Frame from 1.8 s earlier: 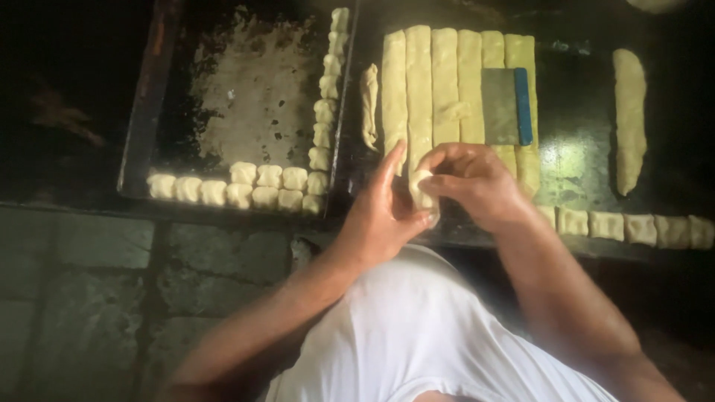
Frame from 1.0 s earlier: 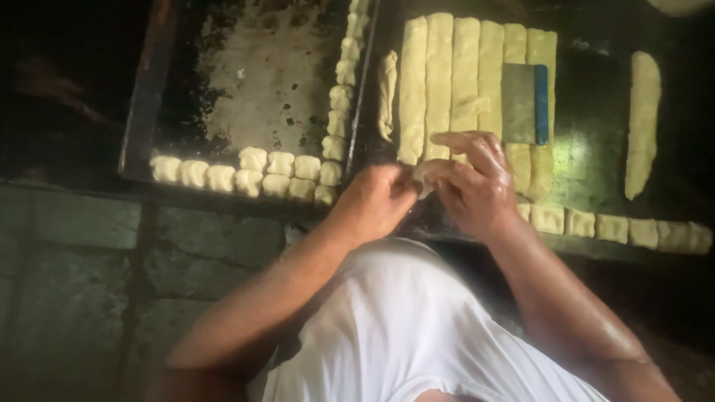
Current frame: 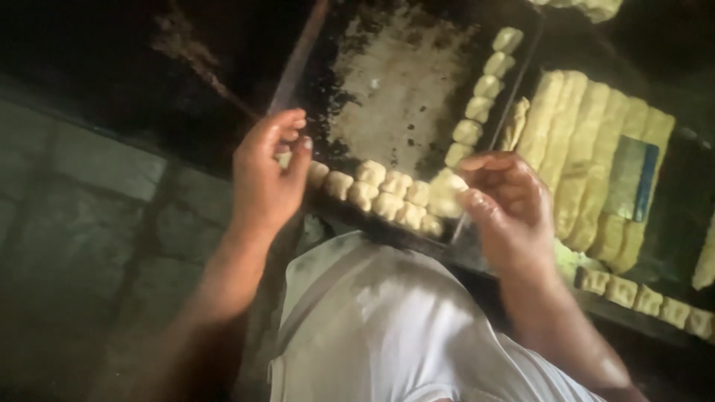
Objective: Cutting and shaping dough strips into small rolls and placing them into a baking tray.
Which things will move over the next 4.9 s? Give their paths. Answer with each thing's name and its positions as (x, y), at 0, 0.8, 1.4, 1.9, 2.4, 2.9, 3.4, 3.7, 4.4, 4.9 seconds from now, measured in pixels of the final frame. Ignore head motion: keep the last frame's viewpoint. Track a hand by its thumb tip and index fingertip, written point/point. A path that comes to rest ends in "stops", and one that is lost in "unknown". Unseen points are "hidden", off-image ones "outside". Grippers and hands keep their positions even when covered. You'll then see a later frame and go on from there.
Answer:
small dough piece: (447, 193) (352, 160) (327, 137) (318, 127) stops
small dough piece: (594, 281) (594, 281) (594, 281) (574, 257) (498, 195) (516, 169) (489, 185) (528, 211) (544, 207) (573, 217)
thin dough scrap: (591, 148) (591, 148) (591, 148) (591, 148) (584, 153) (525, 186) (472, 215) stops
left hand: (303, 140)/(297, 110) (347, 157)/(357, 149) (321, 126)/(328, 124) (357, 124)/(362, 107) (462, 199)/(468, 191) (492, 184)/(496, 164) (473, 191)/(472, 181) (507, 223)/(516, 204) (510, 198)/(519, 197) (535, 221)/(515, 215)
right hand: (462, 196)/(470, 169) (532, 207)/(529, 202) (624, 245)/(620, 244) (562, 266)/(573, 261) (559, 161)/(563, 140) (480, 219)/(483, 206) (507, 261)/(501, 258) (511, 212)/(520, 197) (502, 228)/(518, 221) (544, 211)/(542, 201)

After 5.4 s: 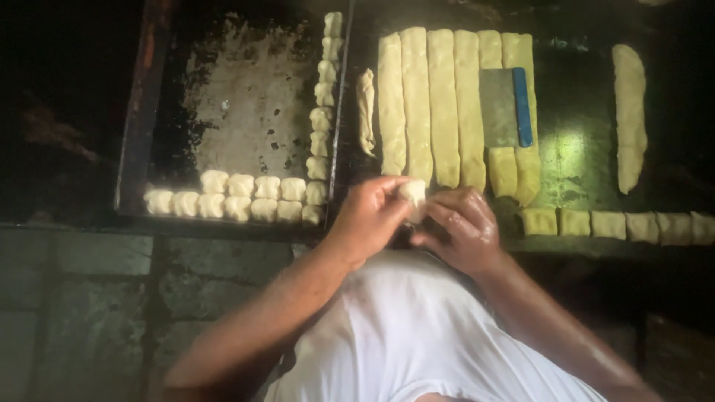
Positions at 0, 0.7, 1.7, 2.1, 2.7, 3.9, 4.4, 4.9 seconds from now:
small dough piece: (412, 193) (406, 212) (173, 242) (74, 228) (138, 199) (143, 178) stops
small dough piece: (540, 222) (540, 222) (540, 222) (540, 222) (540, 222) (403, 230) (383, 203) (400, 198)
left hand: (414, 202)/(421, 187) (395, 208)/(390, 170) (132, 228)/(109, 212) (150, 205)/(142, 189) (179, 191)/(188, 180) (391, 221)/(397, 205) (364, 195)/(369, 185) (381, 208)/(370, 199)
right hand: (413, 226)/(427, 206) (421, 208)/(418, 195) (271, 219)/(274, 184) (236, 204)/(225, 189) (422, 183)/(418, 177) (417, 222)/(412, 212) (368, 222)/(375, 207) (406, 196)/(398, 185)

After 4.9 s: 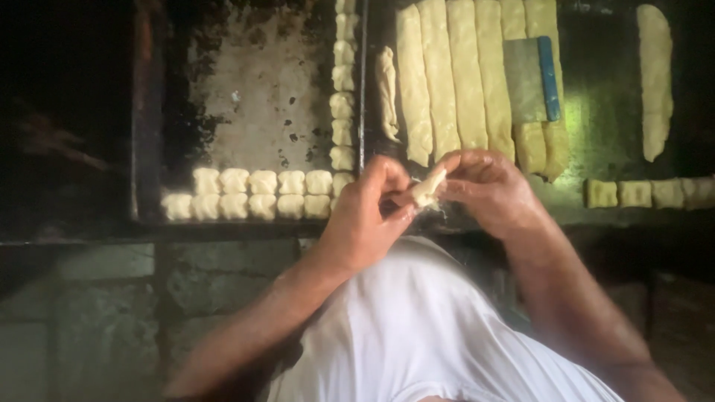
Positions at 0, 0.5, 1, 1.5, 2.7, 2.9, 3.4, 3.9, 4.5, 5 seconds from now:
small dough piece: (428, 188) (413, 179) (386, 175) (381, 174) (190, 206) (154, 212) (170, 216) (160, 205) (146, 190) (146, 190)
small dough piece: (601, 194) (601, 194) (601, 194) (601, 194) (601, 194) (601, 194) (601, 194) (594, 205) (586, 218) (352, 197)
left hand: (420, 200)/(407, 191) (416, 192)/(419, 168) (389, 183)/(382, 160) (387, 184)/(383, 164) (183, 251)/(147, 220) (94, 278)/(51, 267) (167, 211)/(170, 205) (206, 198)/(221, 196) (326, 188)/(331, 162) (347, 197)/(351, 186)
right hand: (441, 187)/(432, 175) (444, 187)/(430, 185) (403, 215)/(393, 201) (430, 244)/(420, 238) (226, 210)/(228, 195) (155, 204)/(168, 195) (290, 155)/(282, 145) (582, 185)/(579, 184) (585, 228)/(600, 220) (408, 215)/(402, 206)

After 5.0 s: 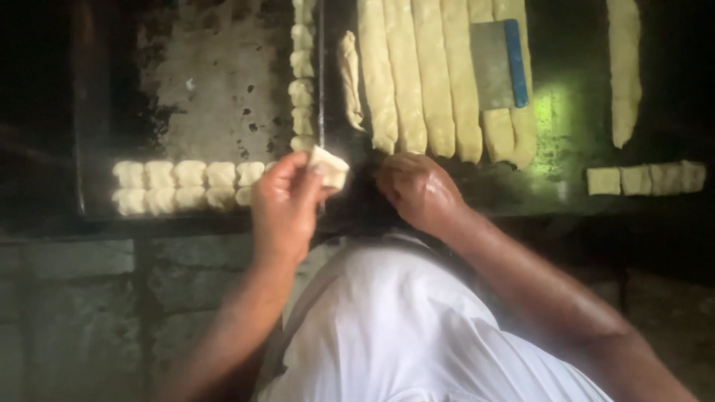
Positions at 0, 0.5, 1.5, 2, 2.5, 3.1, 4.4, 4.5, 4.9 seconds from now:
small dough piece: (327, 169) (253, 187) (329, 171) (352, 172) (364, 171) (350, 158) (334, 180) (313, 177) (248, 154)
thin dough scrap: (395, 178) (389, 163) hidden hidden hidden hidden hidden hidden hidden
left hand: (321, 168)/(325, 156) (258, 194)/(247, 166) (348, 188)/(343, 170) (350, 168)/(358, 156) (365, 185)/(348, 157) (353, 173)/(360, 147) (188, 166)/(179, 143) (191, 167)/(181, 143) (243, 162)/(240, 135)
right hand: (387, 187)/(381, 178) (379, 180)/(372, 167) (341, 167)/(343, 150) (366, 191)/(373, 185) (387, 163)/(384, 154) (369, 184)/(371, 175) (347, 185)/(343, 164) (327, 179)/(322, 157) (310, 158)/(298, 131)

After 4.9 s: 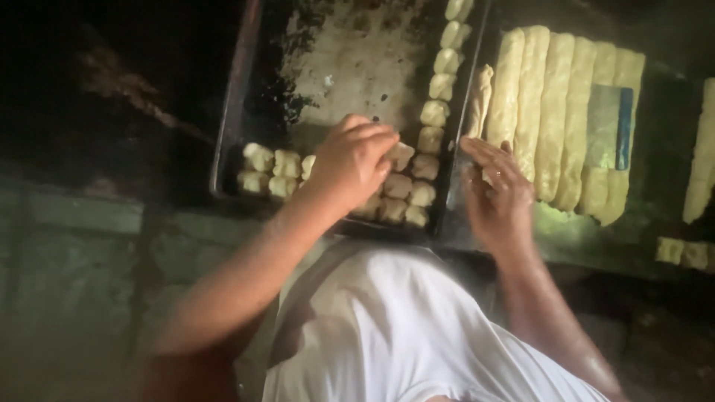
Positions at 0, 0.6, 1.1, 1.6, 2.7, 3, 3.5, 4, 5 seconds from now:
small dough piece: (400, 155) (394, 149) (389, 151) (350, 135) stops
small dough piece: (669, 250) (669, 250) (669, 250) (670, 271) (375, 151) (379, 160) (445, 185) (469, 190) (471, 191)
left hand: (388, 161)/(396, 135) (390, 149)/(399, 137) (384, 145)/(392, 137) (460, 151)/(470, 120) (366, 160)/(362, 145) (374, 162)/(371, 144) (453, 204)/(458, 186) (462, 188)/(472, 184) (466, 204)/(478, 185)
right hand: (458, 174)/(458, 147) (529, 214)/(528, 201) (582, 235)/(583, 224) (688, 280)/(702, 263) (472, 140)/(462, 129) (442, 243)/(434, 240) (455, 186)/(454, 171) (460, 217)/(471, 203) (482, 216)/(488, 207)

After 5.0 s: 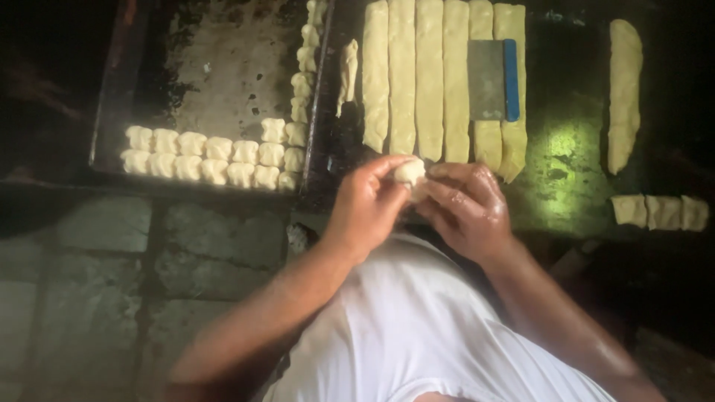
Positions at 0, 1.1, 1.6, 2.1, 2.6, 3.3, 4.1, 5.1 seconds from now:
small dough piece: (410, 172) (395, 197) (299, 161) (285, 148) (285, 148) (262, 138) stops
small dough piece: (629, 210) (629, 210) (629, 210) (629, 210) (629, 210) (646, 217) (407, 176) (404, 167)
left hand: (410, 186)/(420, 165) (267, 176)/(259, 146) (210, 161)/(190, 131) (278, 146)/(279, 139) (273, 139)/(283, 135) (264, 124)/(267, 109) (404, 181)/(412, 174) (398, 185)/(391, 139)
right hand: (428, 195)/(427, 184) (400, 197)/(398, 178) (288, 173)/(297, 142) (360, 162)/(352, 149) (455, 184)/(452, 177) (682, 225)/(682, 205) (427, 183)/(420, 165) (415, 170)/(415, 156)

